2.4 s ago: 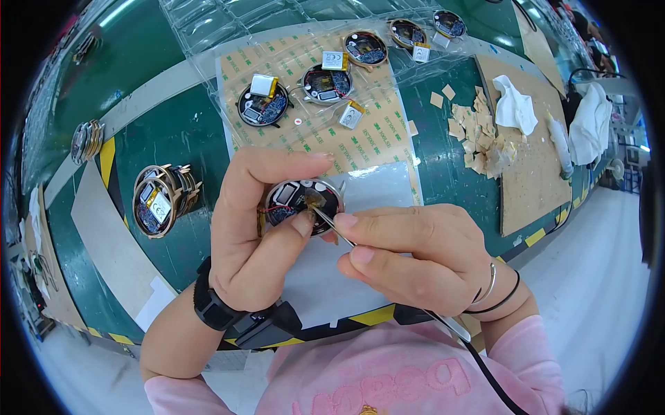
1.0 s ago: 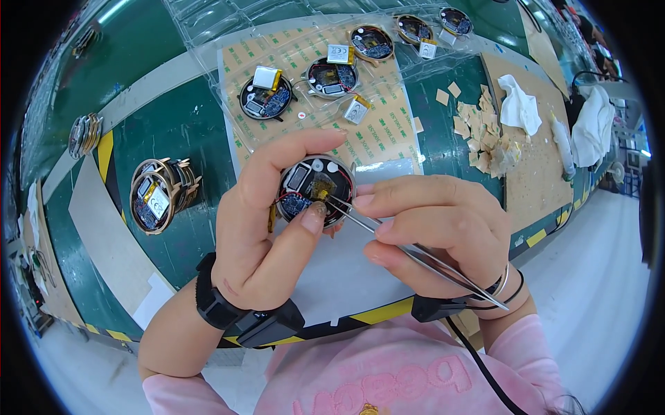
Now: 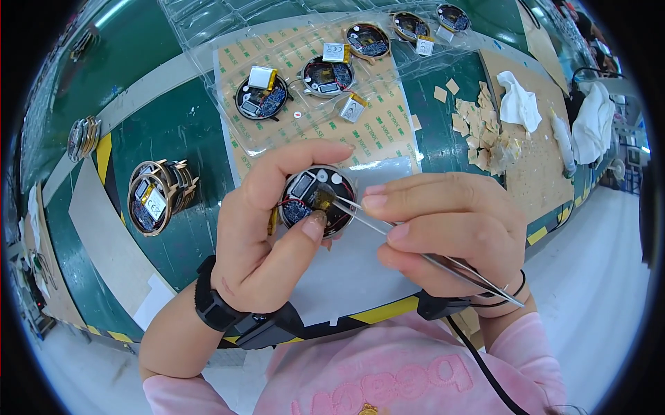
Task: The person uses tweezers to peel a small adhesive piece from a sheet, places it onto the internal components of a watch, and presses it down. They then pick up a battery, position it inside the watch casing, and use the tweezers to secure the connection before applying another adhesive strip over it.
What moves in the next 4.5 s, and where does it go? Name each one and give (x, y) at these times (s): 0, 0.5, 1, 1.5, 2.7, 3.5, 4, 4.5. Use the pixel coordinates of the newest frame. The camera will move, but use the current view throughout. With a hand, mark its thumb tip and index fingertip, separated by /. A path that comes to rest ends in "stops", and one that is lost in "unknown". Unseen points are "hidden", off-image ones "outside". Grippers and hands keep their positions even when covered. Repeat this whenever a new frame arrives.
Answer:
round silver watch casing: (317, 202) (312, 193) (317, 207) (314, 201) (328, 203) (332, 220) (332, 225) (337, 229)
metal tweezers: (428, 252) (410, 259) (440, 288) (416, 260) (425, 276) (379, 288) (374, 291) (403, 287)
left hand: (308, 227)/(335, 158) (304, 227)/(318, 141) (299, 219)/(331, 149) (296, 217)/(325, 145) (330, 226)/(346, 155) (336, 232)/(369, 177) (330, 239)/(364, 187) (342, 256)/(373, 194)
right hand: (377, 246)/(401, 233) (367, 241)/(378, 235) (367, 243)/(373, 235) (368, 248)/(385, 239) (364, 222)/(362, 203) (361, 220)/(360, 213) (361, 224)/(359, 213) (363, 225)/(366, 220)

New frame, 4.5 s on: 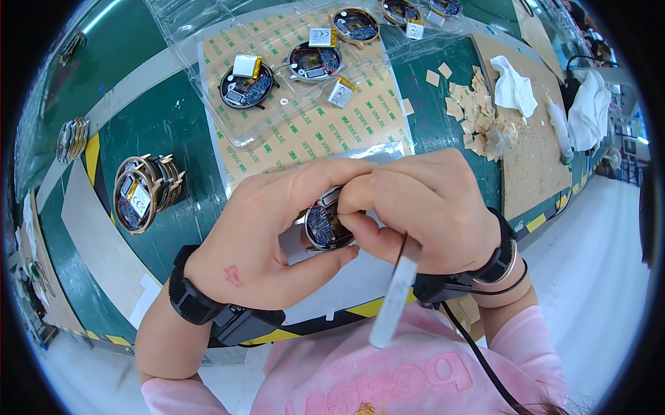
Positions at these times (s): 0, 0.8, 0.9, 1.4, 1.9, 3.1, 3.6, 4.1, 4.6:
round silver watch casing: (329, 219) (329, 217) (328, 218) (322, 223) (318, 222) (315, 210) (321, 205) (311, 203) (309, 198)
metal tweezers: (401, 278) (386, 284) (382, 285) (373, 291) hidden (480, 197) (511, 177) (566, 171) (514, 157)
small silver battery with yellow tape: hidden (299, 214) (299, 214) (294, 218) (292, 215) (265, 198) (268, 201) (258, 198) (256, 197)
small clear protective film: hidden hidden hidden hidden hidden (373, 172) (412, 148) (517, 136) (492, 138)
left hand: (336, 248)/(365, 181) (326, 242)/(354, 180) (325, 242)/(355, 180) (319, 234)/(348, 197) (311, 236)/(345, 201) (308, 230)/(341, 177) (306, 235)/(343, 165) (299, 222)/(337, 165) (290, 219)/(330, 154)
right hand: (356, 215)/(359, 208) (364, 223)/(364, 214) (365, 226)/(363, 216) (361, 228)/(361, 221) unknown

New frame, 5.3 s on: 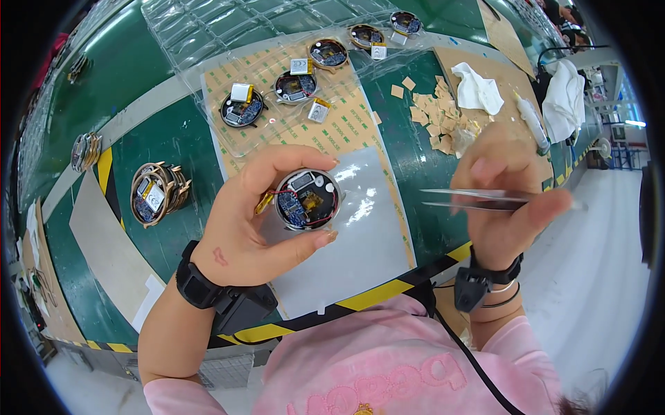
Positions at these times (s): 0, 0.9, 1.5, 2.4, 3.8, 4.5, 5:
round silver watch casing: (308, 199) (314, 208) (321, 221) (322, 223) (318, 231) (315, 227) (317, 222)
metal tweezers: (499, 199) (412, 204) (408, 211) (410, 210) (409, 233) (409, 234) (405, 227)
small silver battery with yellow tape: (264, 202) (268, 209) (278, 216) (279, 217) hidden (264, 221) (270, 216)
left hand: (320, 239)/(324, 164) (316, 247)/(330, 177) (318, 263)/(341, 198) (320, 260)/(344, 201) (317, 248)/(347, 215) (318, 267)/(339, 211) (319, 278)/(339, 204)
right hand: (569, 185)/(489, 168) (377, 233)/(388, 197) (376, 233)/(381, 210) (374, 236)/(381, 210) (378, 258)/(389, 229) (376, 260)/(392, 231) (373, 250)/(387, 224)

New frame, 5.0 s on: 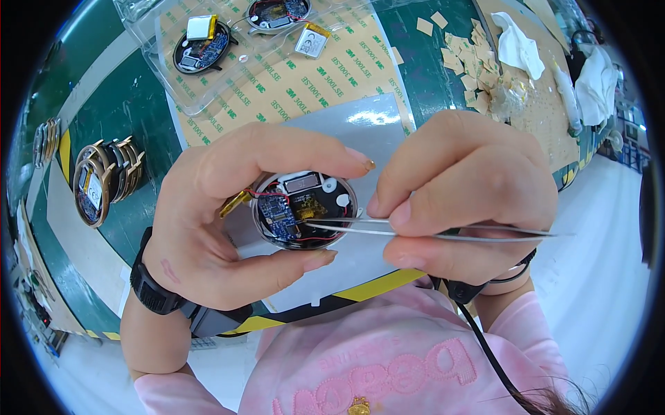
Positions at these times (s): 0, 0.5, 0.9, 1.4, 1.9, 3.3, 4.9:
round silver watch casing: (304, 209) (304, 200) (284, 197) (216, 114) (200, 76) (268, 108) (276, 87)
metal tweezers: (439, 229) (445, 218) (466, 202) (486, 112) (358, 114) (430, 84) (418, 116)
small silver battery with yellow tape: (235, 203) (235, 200) (223, 192) (170, 146) (168, 124) (226, 127) hidden
small tan adhesive square with backing: hidden hidden hidden hidden (246, 145) (273, 112) (278, 86)
left hand: (309, 283)/(338, 184) (304, 266)/(329, 164) (264, 217)/(311, 162) (216, 114)/(233, 51) (221, 88)/(200, 26) (285, 149)/(283, 54) (287, 106)/(288, 47)
right hand: (386, 256)/(414, 225) (400, 259)/(428, 210) (431, 254)/(456, 175) (459, 85)/(440, 86) (293, 127)/(311, 124) (365, 80)/(376, 85) (389, 107)/(397, 90)

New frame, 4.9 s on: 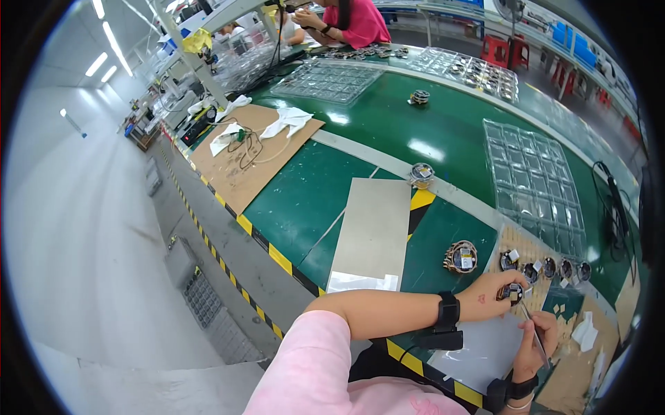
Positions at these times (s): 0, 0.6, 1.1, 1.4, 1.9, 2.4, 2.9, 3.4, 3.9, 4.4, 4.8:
metal tweezers: (534, 332) (539, 330) (531, 330) (527, 332) (532, 327) (529, 327) (562, 348) (569, 374) (537, 355) (495, 330) (517, 318)
small silver battery with yellow tape: hidden hidden (489, 296) (487, 296) (489, 295) (487, 296) (488, 295) (488, 293) (500, 290) (506, 297) (512, 302)
small tan adhesive square with backing: (514, 295) (517, 295) (505, 297) (501, 298) (503, 298) (505, 305) (560, 323) hidden hidden hidden hidden
left hand: (508, 302)/(524, 286) (512, 304)/(527, 284) (496, 312)/(516, 286) (495, 312)/(514, 286) (498, 312)/(518, 286) (497, 314)/(516, 286) (500, 312)/(517, 285) (502, 310)/(517, 281) (498, 305)/(523, 262) (493, 316)/(525, 270) (500, 317)/(525, 286)
right hand: (530, 324)/(535, 321) (533, 319)/(538, 317) (519, 317)/(525, 314) (517, 317)/(523, 314) (518, 316)/(521, 314) (518, 317)/(520, 316) (558, 339)/(563, 341) (567, 361)/(574, 362) (540, 332)/(541, 324) (503, 316)/(505, 299) (514, 321)/(518, 307)

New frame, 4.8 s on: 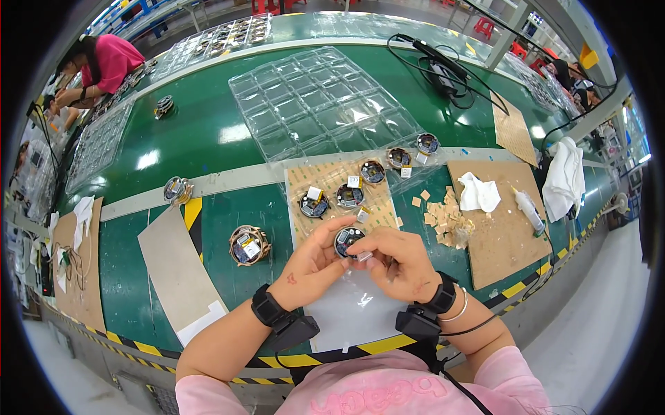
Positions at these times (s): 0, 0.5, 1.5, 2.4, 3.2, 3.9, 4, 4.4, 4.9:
round silver watch casing: (349, 243) (347, 246) (350, 252) (343, 237) (344, 242) (351, 250) (352, 254) (345, 255) (355, 255)
metal tweezers: (367, 255) (385, 256) (385, 251) (376, 250) (377, 247) (374, 233) (375, 235) (369, 232) (375, 235)
small silver battery with yellow tape: (345, 246) (358, 247) (358, 248) (346, 237) (348, 241) (354, 250) (355, 254) (349, 253) (358, 252)
left hand: (348, 266)/(354, 216) (344, 255)/(353, 222) (342, 257)/(354, 231) (340, 245)/(343, 214) (339, 248)/(346, 224) (352, 269)/(356, 225) (355, 273)/(360, 228) (355, 273)/(358, 231) (362, 273)/(363, 231)
right hand: (367, 259)/(355, 247) (367, 253)/(360, 241) (361, 251)/(367, 241) (356, 246)/(353, 230) (361, 240)/(359, 233) (355, 252)/(357, 247) (354, 255)/(355, 247) (352, 257)/(348, 242) (355, 258)/(351, 241)

